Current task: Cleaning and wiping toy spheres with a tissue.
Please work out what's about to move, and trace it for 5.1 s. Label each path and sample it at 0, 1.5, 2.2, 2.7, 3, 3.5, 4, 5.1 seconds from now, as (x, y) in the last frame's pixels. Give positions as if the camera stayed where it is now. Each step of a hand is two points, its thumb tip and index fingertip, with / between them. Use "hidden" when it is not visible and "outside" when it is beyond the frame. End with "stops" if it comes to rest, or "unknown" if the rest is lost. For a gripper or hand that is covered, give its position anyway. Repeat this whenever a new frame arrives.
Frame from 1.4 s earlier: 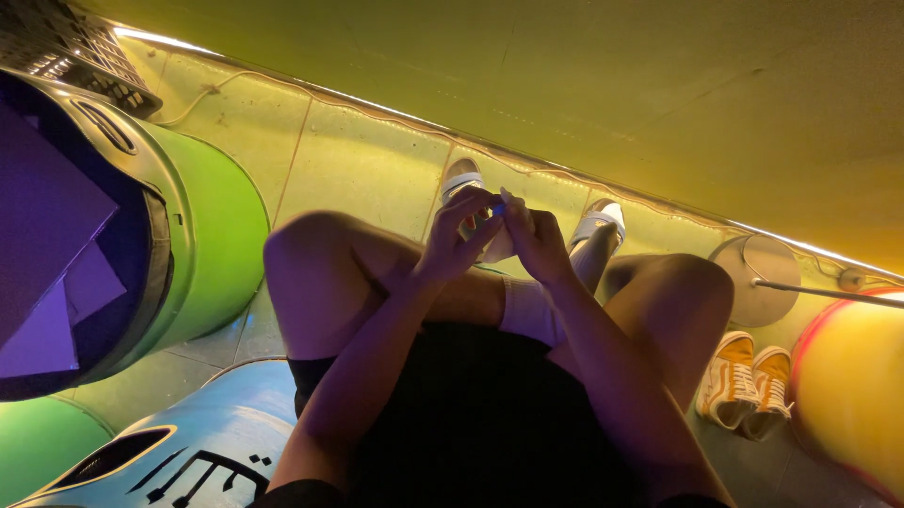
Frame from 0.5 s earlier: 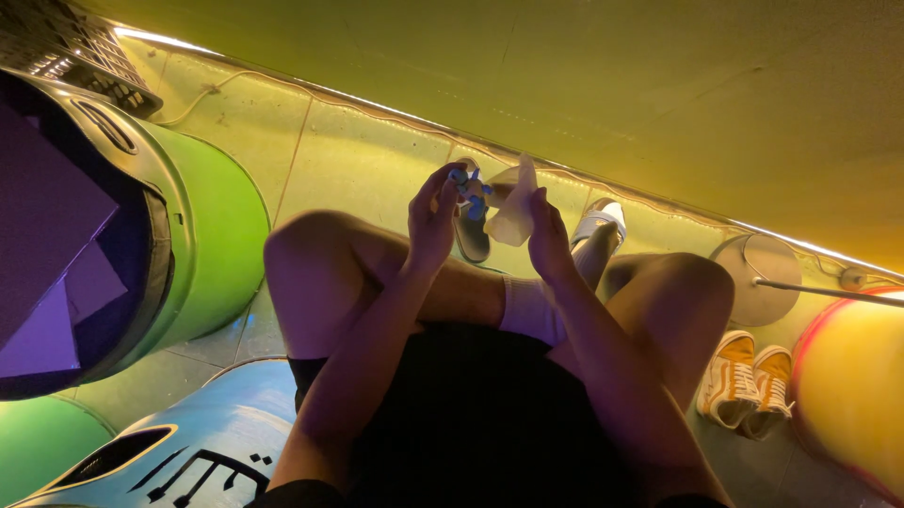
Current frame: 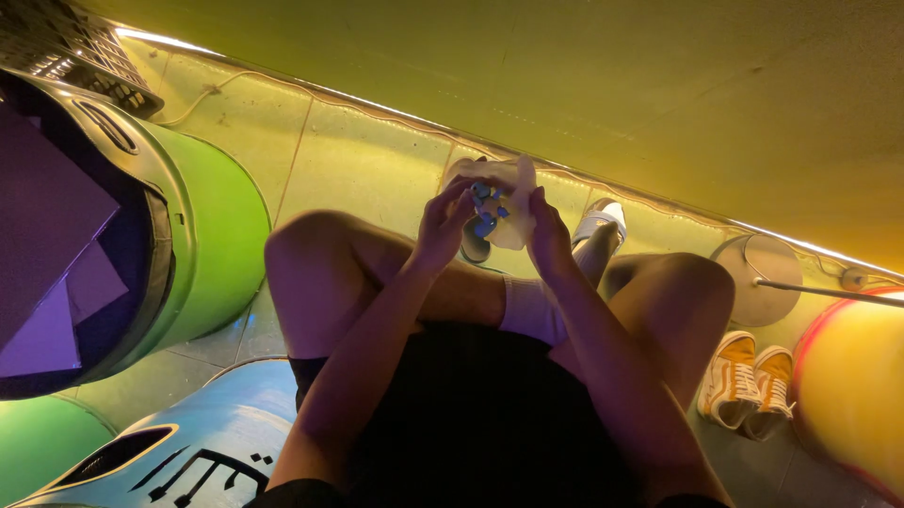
white tissue: (511, 195) (497, 234) (518, 220) (518, 213) (520, 217) (516, 215) (522, 199) (513, 191)
small blue toy figurine: (486, 207) (482, 202) (492, 204) (499, 212) (499, 208) (494, 204) hidden (505, 223)
left hand: (471, 194)/(486, 181) (466, 189)/(477, 174) (483, 198)/(489, 181) (496, 214)/(497, 193) (496, 212)/(496, 189) (492, 207)/(493, 182) (476, 193)/(485, 179) (513, 232)/(502, 221)
right hand: (543, 188)/(507, 185) (516, 214)/(508, 190) (528, 198)/(518, 184) (510, 208)/(497, 209) (515, 197)/(504, 214) (507, 213)/(501, 214) (530, 194)/(520, 194) (524, 194)/(534, 158)

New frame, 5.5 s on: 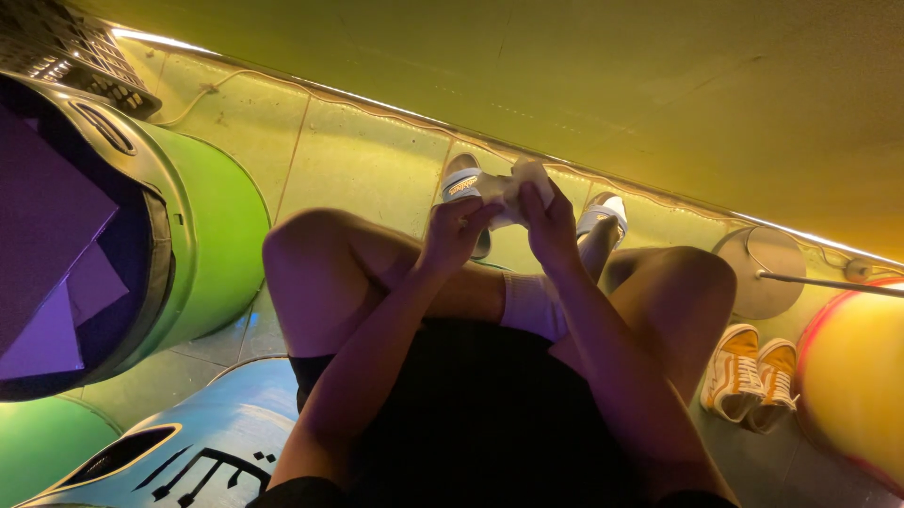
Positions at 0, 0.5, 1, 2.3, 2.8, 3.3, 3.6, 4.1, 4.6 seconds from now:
white tissue: (520, 188) (507, 191) (511, 200) (514, 197) (506, 207) (500, 208) (504, 210) (519, 193) (503, 205)
small blue toy figurine: (504, 207) (505, 192) hidden hidden (486, 188) (476, 186) (481, 189) (491, 189) (482, 179)
left hand: (495, 212)/(492, 218) (470, 195)/(471, 193) (490, 201)/(490, 194) (495, 219)/(500, 210) (479, 202)/(488, 194) (476, 192)/(484, 197) (484, 199)/(490, 190) (485, 200)/(492, 179) (476, 195)/(481, 177)
right hand: (528, 185)/(516, 179) (523, 184)/(521, 162) (516, 194)/(508, 178) (518, 195)/(507, 195) (502, 201)/(512, 165) (503, 217)/(500, 180) (508, 209)/(504, 184) (516, 196)/(506, 189) (498, 204)/(495, 171)

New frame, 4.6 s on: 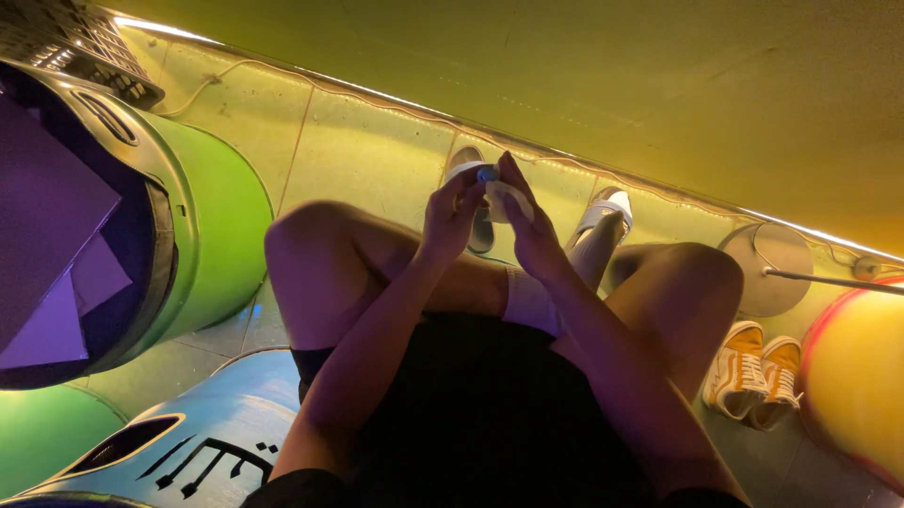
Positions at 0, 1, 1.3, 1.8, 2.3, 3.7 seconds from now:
white tissue: (508, 202) (513, 202) (530, 177) (477, 203) (548, 163) (516, 186)
small blue toy figurine: (487, 175) (479, 180) (485, 199) (458, 169) (487, 190) (486, 189)
left hand: (481, 191)/(487, 173) (473, 186)/(483, 173) (471, 186)/(489, 176) (453, 172)/(465, 165) (492, 199)/(489, 184) (475, 183)/(482, 171)
right hand: (503, 201)/(500, 167) (506, 202)/(524, 156) (530, 193)/(538, 162) (494, 222)/(489, 178) (561, 182)/(555, 159) (506, 201)/(492, 206)

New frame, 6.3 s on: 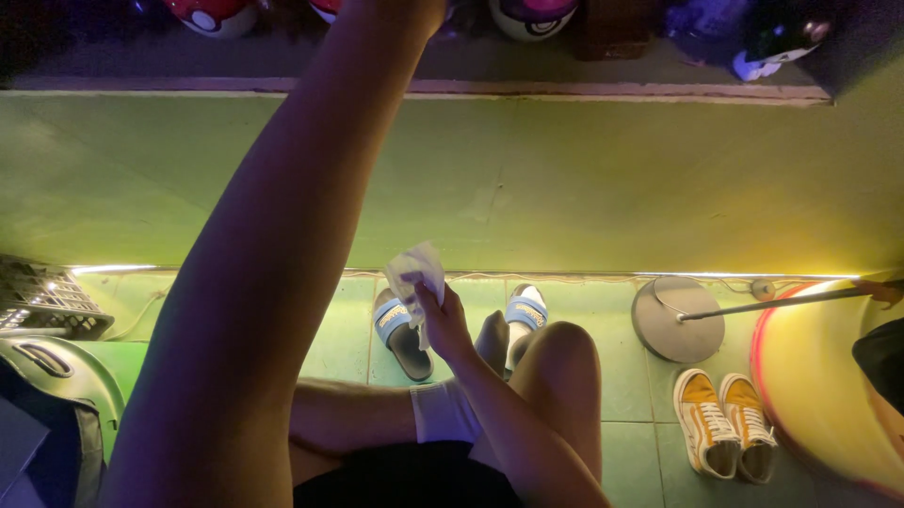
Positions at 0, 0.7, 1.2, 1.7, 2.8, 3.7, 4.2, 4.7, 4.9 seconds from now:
white tissue: (418, 275) (415, 280) (414, 280) (426, 281) (407, 323) (394, 319) (407, 360) (406, 324) (404, 305)
small blue toy figurine: hidden hidden hidden hidden (356, 359) (338, 352) (342, 359) (318, 354) (320, 349)
blue wave-shaped toy stand with round base: (463, 20) (463, 20) hidden hidden (409, 373) (386, 344) (398, 349) (422, 339) (411, 320)
right hand: (420, 287)/(410, 282) (417, 289)/(408, 282) (417, 288)/(404, 281) (425, 290)/(425, 282) (403, 344)/(409, 330) (415, 322)/(419, 312) (402, 356)/(396, 349) (410, 344)/(406, 343) (403, 334)/(397, 325)

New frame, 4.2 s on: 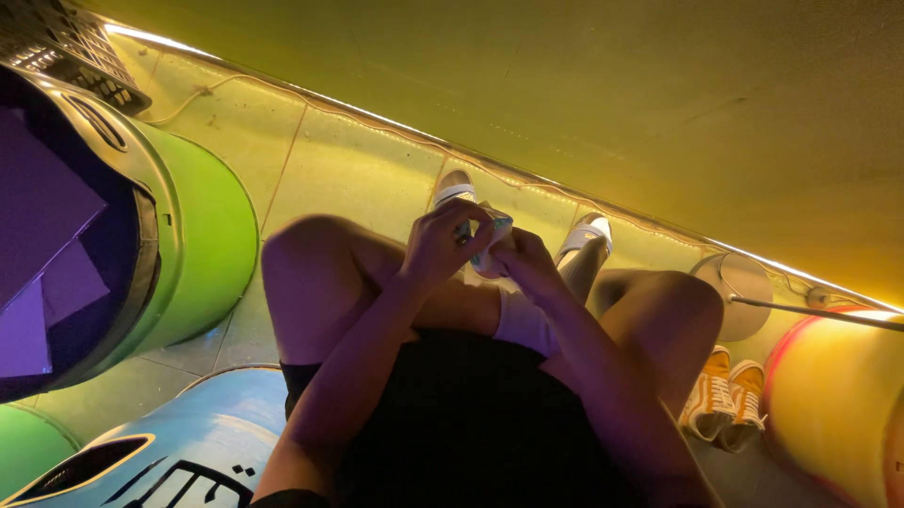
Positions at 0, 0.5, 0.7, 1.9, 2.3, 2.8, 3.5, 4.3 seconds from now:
white tissue: (496, 254) (508, 217) (529, 197) (563, 210) (553, 224) (559, 204) stops
small blue toy figurine: (463, 230) (441, 216) (435, 211) (456, 221) (467, 231) (453, 218) (469, 231) (465, 228)
blue wave-shaped toy stand with round base: (490, 240) (506, 238) (511, 215) (529, 214) (539, 214) (502, 209) (510, 235) (505, 220)
left hand: (490, 228)/(484, 221) (475, 214)/(471, 203) (458, 202)/(456, 198) (481, 215)/(476, 216) (490, 226)/(492, 221) (481, 214)/(477, 222) (497, 233)/(491, 236) (493, 224)/(485, 224)
right hand: (495, 248)/(485, 238) (506, 238)/(498, 236) (519, 226)/(510, 215) (536, 214)/(533, 204) (521, 227)/(524, 217) (545, 212)/(527, 216) (532, 211)/(544, 210) (531, 212)/(535, 207)

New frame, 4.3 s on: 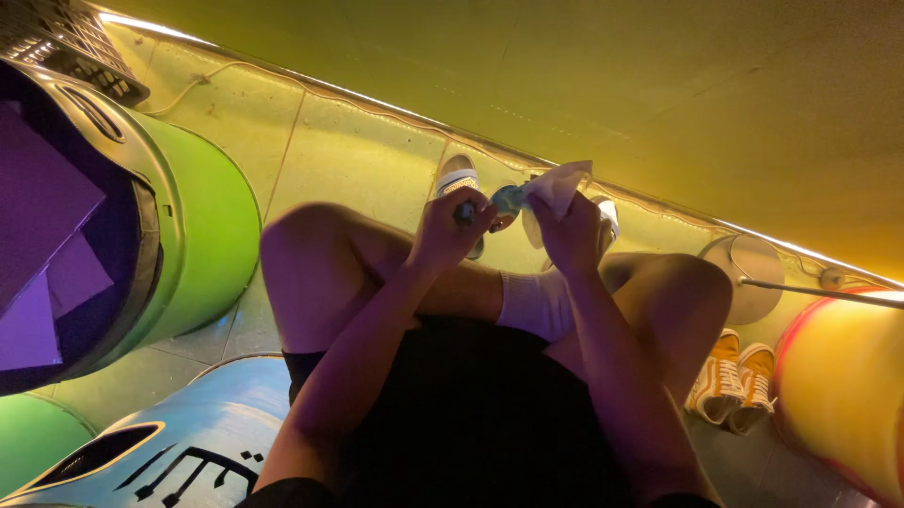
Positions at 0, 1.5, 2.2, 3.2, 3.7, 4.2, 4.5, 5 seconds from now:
white tissue: (558, 188) (538, 242) (535, 248) (519, 246) (491, 224) (525, 217) stops
blue wave-shaped toy stand with round base: (506, 205) (518, 225) (509, 228) (498, 229) (481, 193) (497, 196) (504, 205) (507, 209)
left hand: (493, 209)/(485, 209) (498, 225)/(494, 214) (495, 230)/(494, 216) (490, 215)/(493, 210) (452, 176)/(469, 180) (482, 202)/(489, 182) (492, 207)/(497, 192) (495, 213)/(498, 201)
right hand: (532, 196)/(535, 191) (527, 215)/(520, 207) (528, 222)/(525, 216) (519, 219)/(516, 222) (518, 209)/(513, 205) (546, 188)/(525, 188) (518, 204)/(514, 196) (518, 210)/(517, 201)

